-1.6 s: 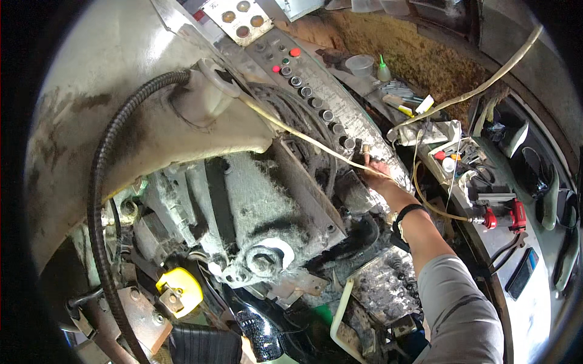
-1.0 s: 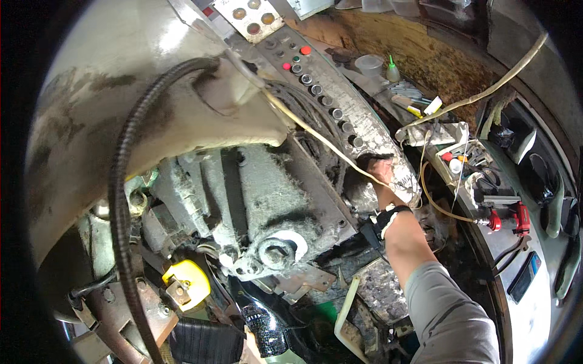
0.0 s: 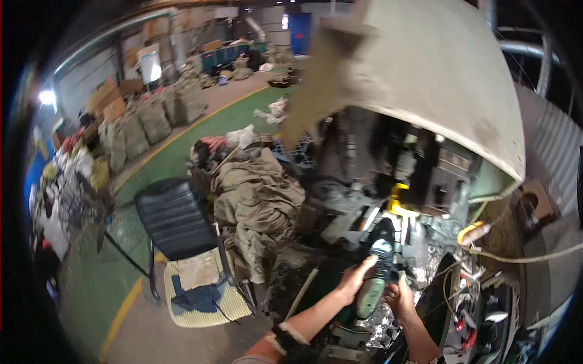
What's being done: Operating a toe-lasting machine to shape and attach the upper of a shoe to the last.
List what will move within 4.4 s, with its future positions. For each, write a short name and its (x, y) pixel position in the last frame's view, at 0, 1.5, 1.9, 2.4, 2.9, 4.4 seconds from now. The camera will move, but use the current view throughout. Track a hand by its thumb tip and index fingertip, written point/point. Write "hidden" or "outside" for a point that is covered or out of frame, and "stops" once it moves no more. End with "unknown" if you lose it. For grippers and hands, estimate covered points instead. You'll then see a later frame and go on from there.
black shoe on green last: (376, 268) (383, 270) (370, 267) (368, 267) (379, 261) (382, 256)
left hand: (373, 258)/(378, 263) (365, 262)/(368, 270) (350, 259)/(357, 266) (348, 257)/(362, 260) (377, 288)/(370, 260) (377, 290)/(376, 266)
right hand: (401, 276)/(392, 277) (402, 275)/(392, 269) (391, 272)/(383, 269) (385, 273)/(372, 266) stops

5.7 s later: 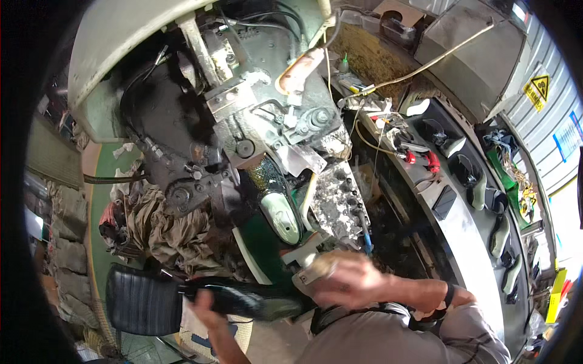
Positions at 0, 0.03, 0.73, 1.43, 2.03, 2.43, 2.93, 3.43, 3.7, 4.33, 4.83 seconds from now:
black shoe on green last: (246, 299) (239, 303) (461, 262) (523, 320) stops
green shoe last: (512, 275) (512, 275) (512, 275) (512, 275) (514, 278) (503, 292) (465, 267) (465, 261) (463, 264) (454, 267) (455, 268)
black patent shoe upper: (511, 296) (511, 296) (511, 296) (511, 296) (519, 294) (510, 312) (481, 297) (478, 294) (464, 270) (454, 263) (455, 261)
left hand: (239, 293)/(227, 276) (211, 291)/(207, 274) (417, 211)/(414, 213) (426, 249)/(418, 248) (423, 250)/(414, 249) (466, 275)/(461, 271) (464, 270)/(463, 261) (476, 265)/(467, 248) (477, 248)/(473, 252) (468, 244)/(462, 236) (466, 235)/(459, 229)
right hand: (327, 284)/(317, 258) (319, 305)/(302, 274) (450, 287)/(468, 258) (505, 313)/(497, 327) (498, 291)/(511, 287) (488, 309)/(505, 298) (479, 317)/(481, 318) (481, 313)/(480, 307) (457, 297)/(467, 291) (446, 288)/(463, 280) (470, 282)/(480, 268)

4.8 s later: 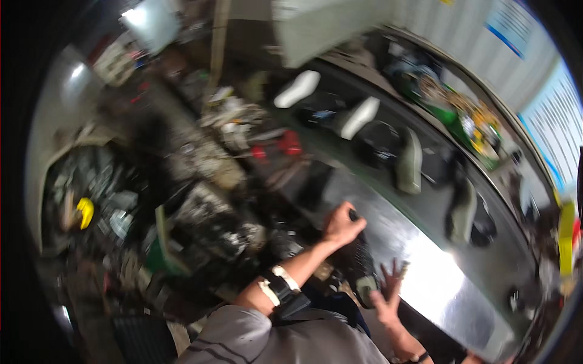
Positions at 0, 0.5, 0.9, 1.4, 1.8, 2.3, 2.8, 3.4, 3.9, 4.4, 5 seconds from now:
black shoe on green last: hidden hidden hidden hidden hidden hidden hidden hidden hidden (143, 321) (178, 289)
green shoe last: (362, 264) (210, 283) (131, 267) (126, 247) (131, 244) (134, 242) (132, 242) (130, 244) stops
black patent shoe upper: (358, 257) (194, 278) (122, 264) (117, 243) (120, 240) (124, 237) (122, 238) (119, 239) stops
left hand: (363, 220)/(353, 213) (171, 228)/(170, 228) (116, 265)/(122, 257) (123, 250)/(130, 246) (131, 251)/(136, 249) (134, 251)/(141, 249) (139, 253)/(147, 252) (142, 254)/(146, 247) (205, 283)/(201, 283) (118, 321)/(116, 314) (103, 318)/(94, 298)
right hand: (372, 288)/(400, 261) (217, 262)/(219, 243) (137, 250)/(140, 243) (132, 228)/(142, 219) (140, 225)/(148, 220) (146, 225)/(159, 213) (147, 228)/(151, 221) (145, 229)/(152, 225) (182, 220)/(193, 210) (150, 317)/(127, 297) (172, 316)/(167, 283)

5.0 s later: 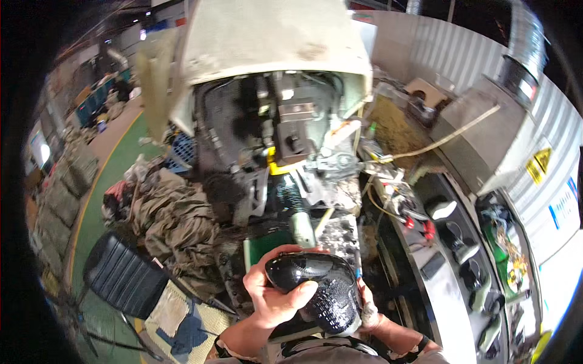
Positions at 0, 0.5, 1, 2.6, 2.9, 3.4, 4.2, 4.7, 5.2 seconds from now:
black shoe on green last: (314, 287) (388, 300) (450, 327) outside stops
green shoe last: (490, 333) (490, 333) (490, 333) (490, 339) (486, 343) (441, 343) (430, 321) (429, 326) (425, 326)
black patent shoe upper: (493, 344) (493, 344) (493, 344) (503, 354) outside (454, 360) (447, 346) (430, 321) (428, 319)
left hand: (316, 283)/(300, 248) (436, 310)/(446, 275) (476, 338)/(491, 310) (422, 316)/(418, 310) (432, 319)/(430, 314) (451, 334)/(446, 343) (449, 313)/(441, 303) (449, 293)/(446, 293) (452, 296)/(445, 294)
right hand: (360, 310)/(338, 277) (430, 324)/(419, 305) (491, 328)/(503, 305) (488, 346)/(505, 342) (472, 357)/(491, 348) (458, 357)/(470, 361) (454, 359)/(453, 357) (422, 347)/(428, 345) (421, 342)/(443, 335)

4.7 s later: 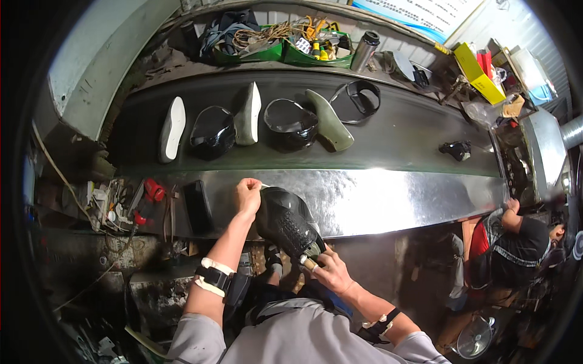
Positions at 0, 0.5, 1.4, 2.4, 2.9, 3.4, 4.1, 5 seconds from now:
green shoe last: (293, 227) (294, 231) (231, 303) outside outside outside outside outside
black patent shoe upper: (287, 223) (287, 224) (215, 305) outside outside outside outside outside
left hand: (260, 180)/(259, 183) (266, 184)/(258, 187) (170, 261)/(174, 262) outside outside outside outside outside
right hand: (313, 269)/(313, 266) (306, 263)/(316, 230) (245, 267)/(234, 242) outside (134, 361)/(130, 349) (133, 360)/(132, 353) (133, 352)/(134, 349) (136, 352)/(138, 351)

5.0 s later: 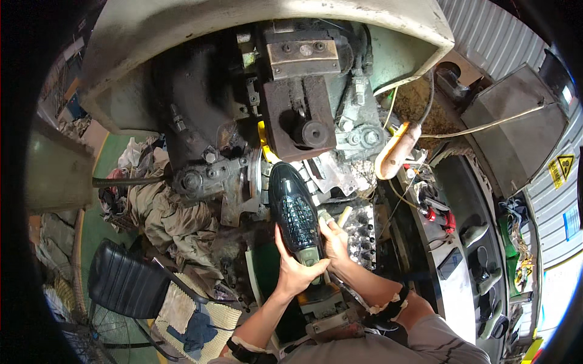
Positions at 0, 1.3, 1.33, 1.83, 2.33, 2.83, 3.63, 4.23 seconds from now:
green shoe last: hidden hidden hidden hidden (258, 327) outside (475, 354) outside
black patent shoe upper: hidden hidden hidden hidden (250, 324) outside (479, 350) outside
green shoe last: (298, 221) (301, 238) (301, 238) (301, 238) (301, 238) (301, 238) (301, 238) hidden
black patent shoe upper: (294, 207) (297, 219) (297, 219) (297, 219) (297, 219) (297, 219) (297, 219) hidden
left hand: (329, 263)/(280, 222) (243, 307)/(242, 305) (247, 308)/(247, 307) (298, 279)/(297, 269) (238, 312)/(228, 301) (218, 300)/(241, 275) (502, 353)/(506, 339) (473, 342)/(475, 333)
right hand: (321, 218)/(317, 218) (386, 244)/(384, 243) (385, 246)/(383, 244) (377, 238)/(375, 232) (332, 318)/(330, 292) outside/(363, 340) (450, 340)/(447, 334) outside

